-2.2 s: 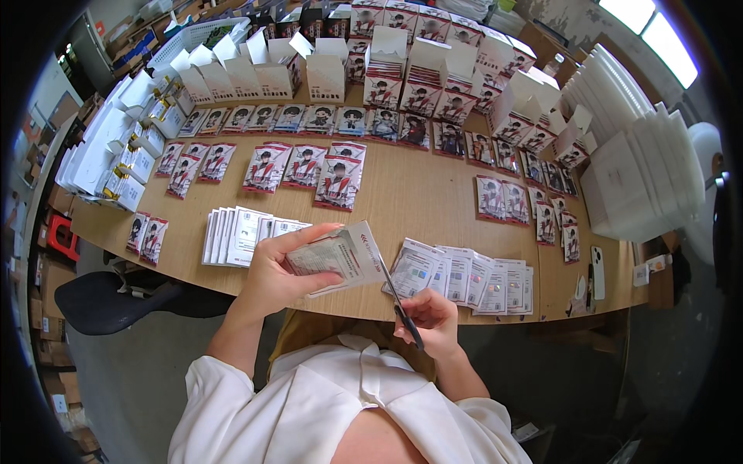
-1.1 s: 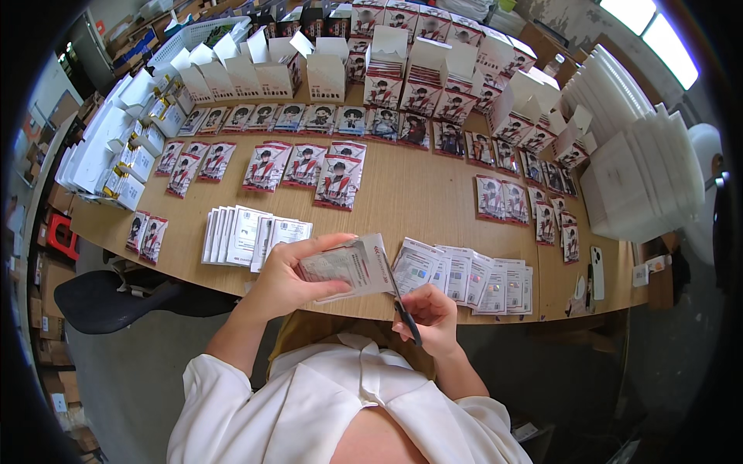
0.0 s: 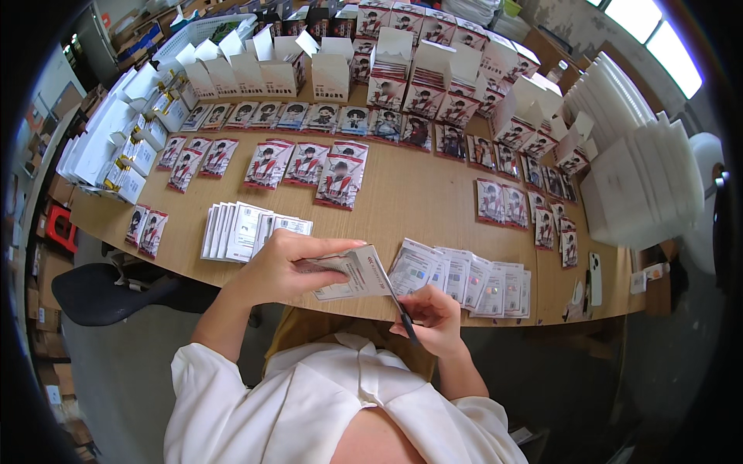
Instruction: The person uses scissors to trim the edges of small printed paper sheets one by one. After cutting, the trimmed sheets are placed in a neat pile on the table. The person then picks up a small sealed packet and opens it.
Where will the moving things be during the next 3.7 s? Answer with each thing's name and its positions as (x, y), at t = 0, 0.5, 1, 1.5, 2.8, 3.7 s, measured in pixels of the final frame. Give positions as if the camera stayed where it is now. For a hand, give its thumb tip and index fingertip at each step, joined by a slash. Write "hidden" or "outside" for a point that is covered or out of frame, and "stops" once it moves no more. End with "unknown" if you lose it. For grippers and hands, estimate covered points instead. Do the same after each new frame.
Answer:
black-handled scissors: (399, 307) (397, 308) (395, 308) (396, 306) (460, 292) (393, 302)
white printed card packet: (347, 274) (344, 278) (345, 282) (348, 283) (393, 267) (393, 267)
white printed card packet: (291, 230) (291, 230) (291, 230) (291, 230) (291, 230) (325, 234)
left hand: (340, 280)/(358, 243) (338, 283)/(355, 248) (338, 288)/(358, 252) (344, 289)/(363, 255) (298, 261)/(280, 214) (313, 234)/(311, 219)
right hand: (393, 327)/(402, 306) (393, 325)/(400, 308) (389, 325)/(397, 307) (392, 324)/(399, 308) (450, 308)/(461, 294) (390, 330)/(396, 302)

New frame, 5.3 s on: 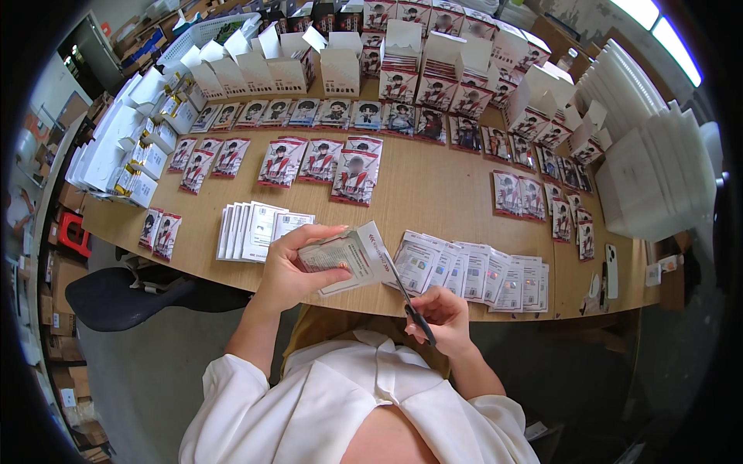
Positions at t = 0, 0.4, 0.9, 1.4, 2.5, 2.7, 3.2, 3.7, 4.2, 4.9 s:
black-handled scissors: (410, 304) (409, 302) (408, 306) (408, 310) (403, 318) (402, 318) (449, 293) (461, 290) (455, 281) (421, 302)
white printed card packet: (346, 259) (347, 258) (353, 260) (349, 270) (351, 286) (352, 289) (360, 263) (396, 264) (385, 262) (385, 262)
white printed card packet: (293, 229) (293, 229) (293, 229) (293, 229) (293, 229) (293, 229) (293, 229) (293, 229) (293, 229) (312, 234)
left hand: (348, 276)/(344, 230) (351, 275)/(347, 231) (351, 249)/(355, 246) (354, 255)/(353, 258) (358, 279)/(356, 276) (360, 282)/(358, 279) (361, 238)/(362, 219) (382, 251)/(368, 218) (308, 247)/(295, 212) (301, 226)/(299, 217)
right hand: (407, 328)/(413, 307) (405, 325)/(411, 304) (404, 326)/(410, 305) (405, 326)/(412, 308) (395, 331)/(401, 313) (394, 330)/(401, 312) (435, 302)/(450, 285) (448, 303)/(462, 288) (444, 294)/(457, 280) (412, 320)/(424, 298)

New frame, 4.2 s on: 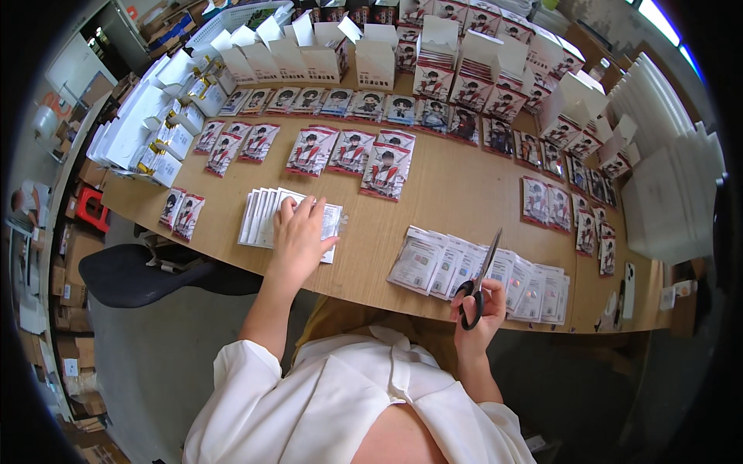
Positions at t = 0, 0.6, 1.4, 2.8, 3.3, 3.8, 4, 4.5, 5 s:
black-handled scissors: (478, 285) (443, 304) (427, 308) (426, 322) stops
white printed card packet: (322, 232) (342, 227) (363, 236) (366, 274) (370, 278) (379, 287) stops
left hand: (333, 238)/(323, 202) (328, 216)/(327, 208) (362, 245)/(344, 207) (369, 293)/(360, 268) (373, 298)/(363, 268) (380, 305)/(374, 276) (382, 302)/(372, 280) (387, 308)/(384, 276) (383, 303)/(375, 278)
right hand: (466, 298)/(480, 284) (432, 321)/(446, 300) (426, 331)/(431, 307) (424, 337)/(429, 319) stops

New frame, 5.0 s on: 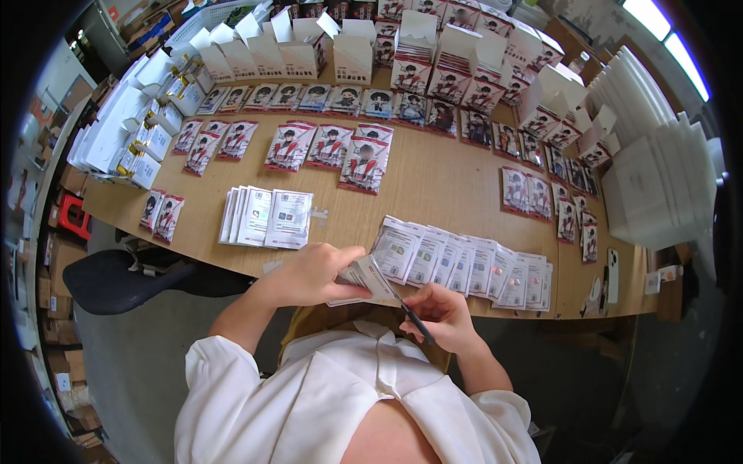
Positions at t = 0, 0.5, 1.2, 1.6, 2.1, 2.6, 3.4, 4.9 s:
black-handled scissors: (409, 311) (418, 308) (402, 300) (413, 305) (410, 314) (410, 310) (443, 300) (377, 313)
white printed card packet: (366, 282) (345, 242) (349, 258) (352, 265) (364, 280) (366, 280) (301, 197) (358, 210)
left hand: (367, 295)/(357, 271) (352, 264)/(341, 242) (357, 274)/(341, 251) (354, 283)/(344, 258) (366, 301)/(360, 271) (368, 296)/(358, 265) (298, 194)/(304, 182) (377, 251)/(334, 172)
right hand: (405, 328)/(410, 310) (418, 330)/(422, 308) (404, 322)/(406, 299) (413, 328)/(417, 306) (404, 335)/(409, 306) (404, 326)/(412, 305) (432, 312)/(439, 288) (395, 342)/(386, 323)

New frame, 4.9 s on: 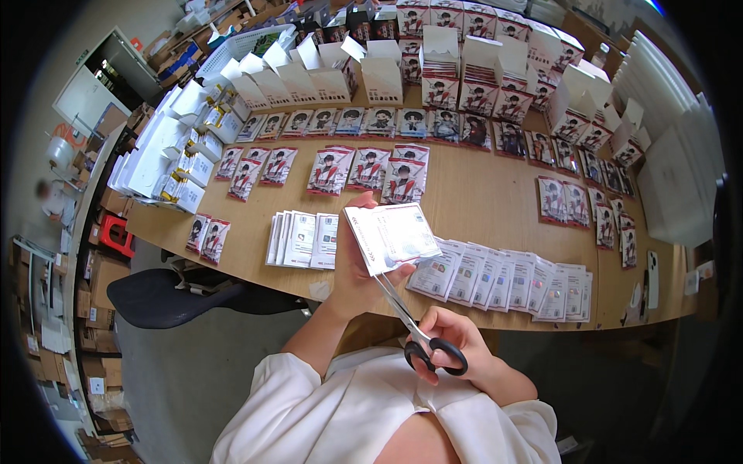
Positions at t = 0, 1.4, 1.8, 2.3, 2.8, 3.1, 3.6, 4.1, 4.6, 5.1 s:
black-handled scissors: (416, 331) (418, 331) (413, 343) (481, 306) (474, 302) (465, 300) (444, 309) (449, 311) (456, 325) (450, 325)
white printed card packet: (392, 237) (388, 242) (416, 256) (409, 260) stops
white printed card packet: (326, 240) (326, 240) (326, 240) (326, 240) (326, 240) (351, 237) (372, 241) (376, 258) (371, 282) (379, 287)
left hand: (416, 271)/(371, 198) (413, 272)/(371, 209) (429, 285)/(410, 232) (407, 253)/(395, 224) (347, 245)/(336, 212) (336, 218)/(322, 210) (361, 240)/(364, 221) (370, 270)/(369, 229) (364, 302)/(373, 261) (369, 307)/(375, 266)
right hand: (432, 357)/(424, 340) (429, 357)/(424, 338) (421, 368)/(420, 343) (480, 330)/(481, 308) (475, 323)/(474, 303) (462, 320)/(467, 301) (447, 332)/(449, 308) (460, 337)/(455, 314) (454, 345)/(456, 320) (450, 341)/(450, 322)

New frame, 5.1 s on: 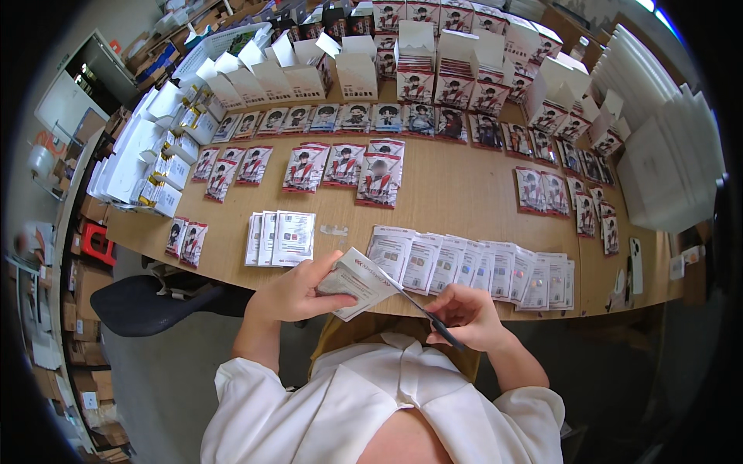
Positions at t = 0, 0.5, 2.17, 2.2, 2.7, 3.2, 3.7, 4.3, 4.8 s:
black-handled scissors: (432, 318) (427, 320) (478, 281) (475, 284) (474, 283) (440, 286) (419, 299) (425, 301) (422, 309)
white printed card packet: (358, 283) (366, 293) (370, 248) (372, 251) (375, 261) stops
white printed card packet: (294, 238) (294, 238) (294, 238) (294, 238) (294, 238) (309, 228) (348, 234) (345, 237) (341, 244)
left hand: (349, 304)/(353, 262) (353, 312)/(357, 271) (368, 253)/(347, 221) (370, 255)/(349, 223) (304, 240)/(287, 207) (298, 219)/(292, 214) (337, 236)/(338, 226) (342, 244)/(332, 221) (341, 258)/(318, 222)
right hand: (433, 334)/(432, 315) (431, 337)/(429, 319) (472, 299)/(479, 282) (470, 301)/(478, 284) (469, 299)/(477, 284) (437, 305)/(445, 282) (432, 321)/(415, 300) (437, 320)/(419, 302) (427, 326)/(418, 299)

